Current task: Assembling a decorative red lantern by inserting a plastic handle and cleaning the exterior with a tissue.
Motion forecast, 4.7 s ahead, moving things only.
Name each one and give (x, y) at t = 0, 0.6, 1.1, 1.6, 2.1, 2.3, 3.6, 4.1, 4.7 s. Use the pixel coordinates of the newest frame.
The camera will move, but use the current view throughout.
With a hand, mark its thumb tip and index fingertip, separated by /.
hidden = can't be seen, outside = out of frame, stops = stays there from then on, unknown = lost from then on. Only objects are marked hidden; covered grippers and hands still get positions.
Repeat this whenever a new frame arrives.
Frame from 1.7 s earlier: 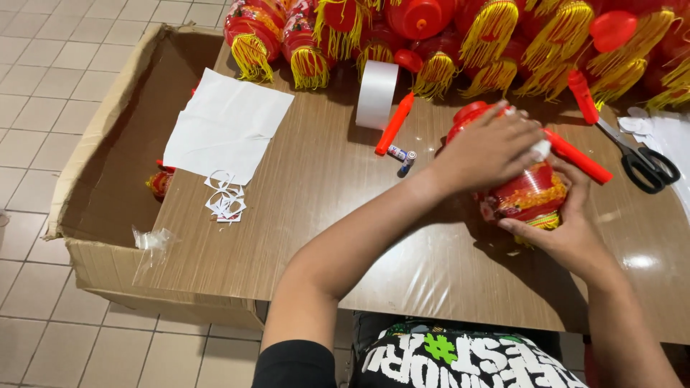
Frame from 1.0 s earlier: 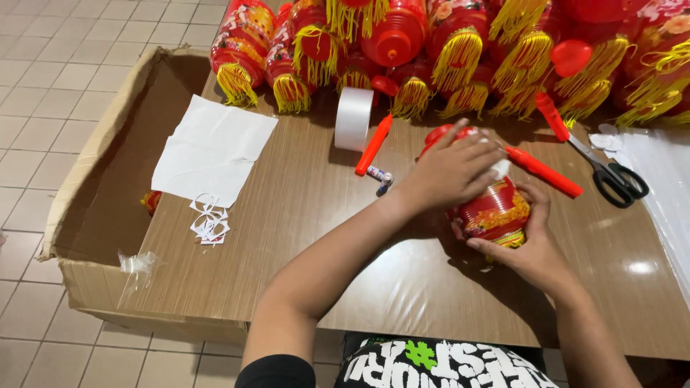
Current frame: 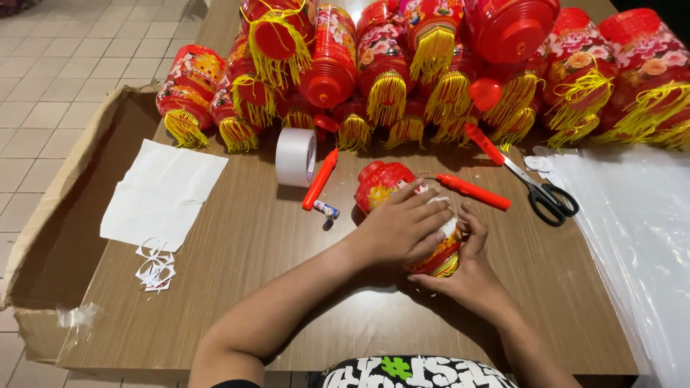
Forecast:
red lantern with yellow tassel: (410, 218) (414, 227) (413, 229) (413, 218) (412, 218) (413, 210) (413, 219) (412, 220) (420, 245)
crumpled white tissue: (446, 222) (427, 206) (404, 185) (432, 212) (406, 187) (454, 232) (438, 216) (445, 230) (416, 210)
left hand: (444, 234)/(452, 210) (430, 221)/(434, 193) (412, 195)/(414, 172) (429, 227)/(439, 199) (408, 201)/(415, 180) (445, 246)/(461, 223) (431, 227)/(442, 198) (440, 247)/(455, 218) (416, 226)/(423, 201)
right hand: (412, 284)/(461, 217) (418, 289)/(457, 216) (421, 291)/(455, 229) (422, 278)/(461, 213) (423, 276)/(459, 219) (428, 274)/(465, 219) (425, 281)/(454, 221) (423, 285)/(460, 221) (426, 311)/(458, 238)

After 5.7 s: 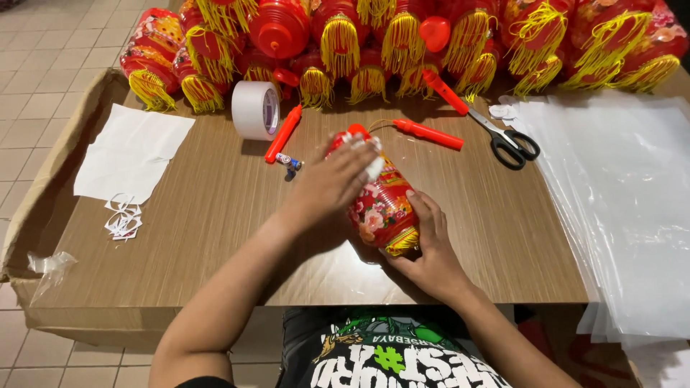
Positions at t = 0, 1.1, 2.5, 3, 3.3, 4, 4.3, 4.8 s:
crumpled white tissue: (374, 164) (401, 192) (385, 165) (409, 188) (389, 160) (410, 205) (378, 157) (380, 157)
left hand: (370, 179)/(382, 154) (391, 206)/(407, 178) (379, 181)/(395, 158) (398, 196)/(417, 176) (385, 168)/(397, 151) (397, 223)/(419, 197) (372, 176)/(387, 153) (376, 171)/(389, 155)
right hand: (383, 256)/(407, 192) (396, 248)/(421, 190) (388, 261)/(424, 204) (393, 254)/(434, 202) (392, 254)/(423, 208) (391, 254)/(417, 210) stops

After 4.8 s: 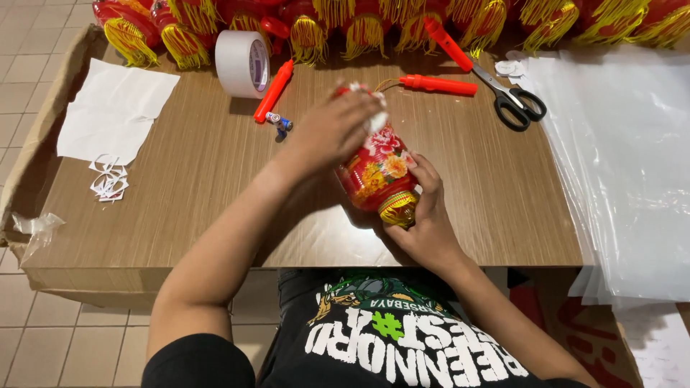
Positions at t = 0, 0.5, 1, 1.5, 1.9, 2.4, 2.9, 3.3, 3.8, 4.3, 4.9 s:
red lantern with yellow tassel: (372, 157) (369, 157) (369, 119) (373, 108) (369, 121) (372, 108) (373, 117) (366, 110) (365, 118) (364, 110) (365, 121)
crumpled white tissue: (376, 115) (365, 105) (390, 103) (416, 127) (345, 73) (407, 120) (353, 77) (390, 105) (345, 72) (404, 123) (339, 75)
left hand: (371, 130)/(386, 113) (356, 115)/(371, 95) (382, 113)/(394, 90) (407, 144)/(423, 116) (340, 84)/(348, 62) (398, 142)/(415, 115) (354, 96)/(360, 69) (384, 120)/(397, 94) (339, 83)/(349, 60) (394, 144)/(412, 116) (333, 85)/(342, 62)
right hand: (387, 218)/(411, 167) (385, 193)/(403, 137) (385, 155)/(393, 92) (391, 162)/(405, 93) (379, 176)/(402, 97) (391, 166)/(413, 93) (381, 174)/(400, 104) (380, 172)/(404, 93) (377, 175)/(398, 99) (386, 170)/(409, 104) (378, 177)/(398, 106)

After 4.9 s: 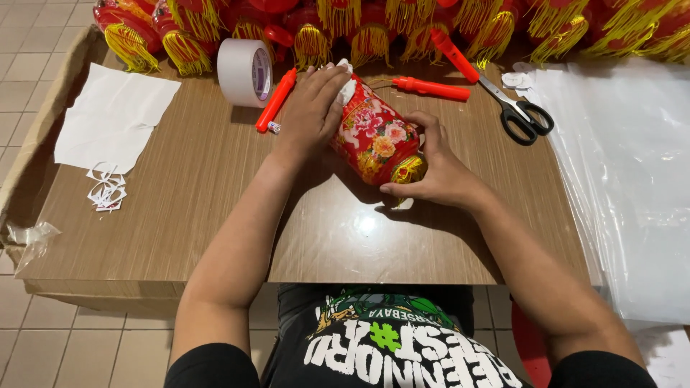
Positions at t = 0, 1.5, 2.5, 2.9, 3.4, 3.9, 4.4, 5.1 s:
crumpled white tissue: (346, 85) (389, 123) (380, 115) (377, 105) (411, 135) (355, 82) (410, 131) (358, 87)
left hand: (341, 95)/(349, 72) (383, 138)/(396, 115) (378, 133)/(389, 105) (375, 123)/(384, 96) (404, 148)/(417, 121) (351, 95)/(358, 73) (404, 148)/(418, 121) (352, 97)/(358, 75)
right hand: (385, 191)/(407, 118) (392, 174)/(412, 118) (392, 189)/(411, 121) (390, 197)/(414, 117) (389, 192)/(417, 120) (388, 196)/(410, 124) (392, 184)/(423, 117) (393, 190)/(416, 121)

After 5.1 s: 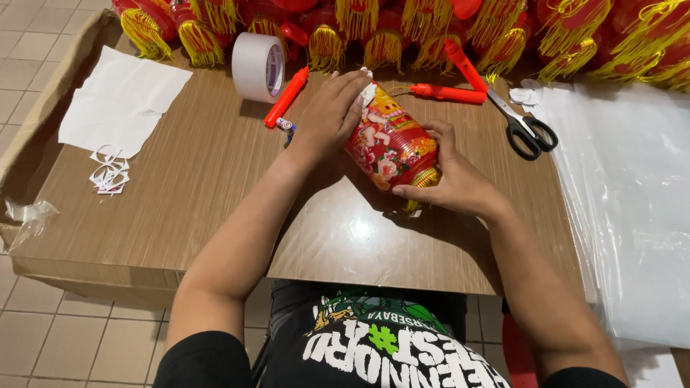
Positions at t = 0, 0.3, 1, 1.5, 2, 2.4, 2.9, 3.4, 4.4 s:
crumpled white tissue: (368, 91) (420, 141) (387, 110) (370, 90) (414, 138) (377, 97) (357, 87) (422, 146) (380, 101)
left hand: (361, 100)/(369, 79) (410, 159)/(425, 132) (383, 125)/(394, 100) (366, 106)/(378, 86) (406, 154)/(422, 130) (374, 113)/(384, 91) (351, 97)/(359, 76) (413, 167)/(430, 139) (380, 117)/(383, 105)

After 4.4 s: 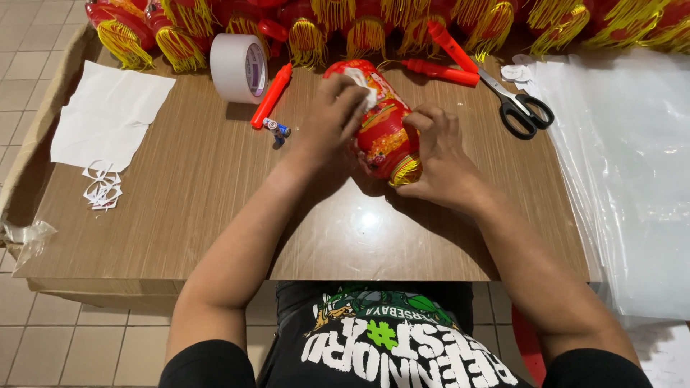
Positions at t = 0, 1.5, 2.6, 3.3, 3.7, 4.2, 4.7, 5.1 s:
crumpled white tissue: (365, 92) (368, 92) (389, 103) (399, 125) (345, 81) (382, 101) (361, 91) (384, 106)
left hand: (366, 108)/(369, 96) (370, 111)/(374, 104) (390, 123)/(393, 120) (396, 143)/(400, 137) (352, 96)/(353, 87) (382, 122)/(384, 108) (365, 109)/(367, 98) (384, 127)/(387, 120)
right hand: (400, 190)/(406, 122) (400, 194)/(412, 122) (387, 196)/(395, 129) (395, 181)/(416, 114) (395, 193)/(408, 116) (393, 192)/(414, 115) (392, 190)/(410, 122) (389, 199)/(402, 120)

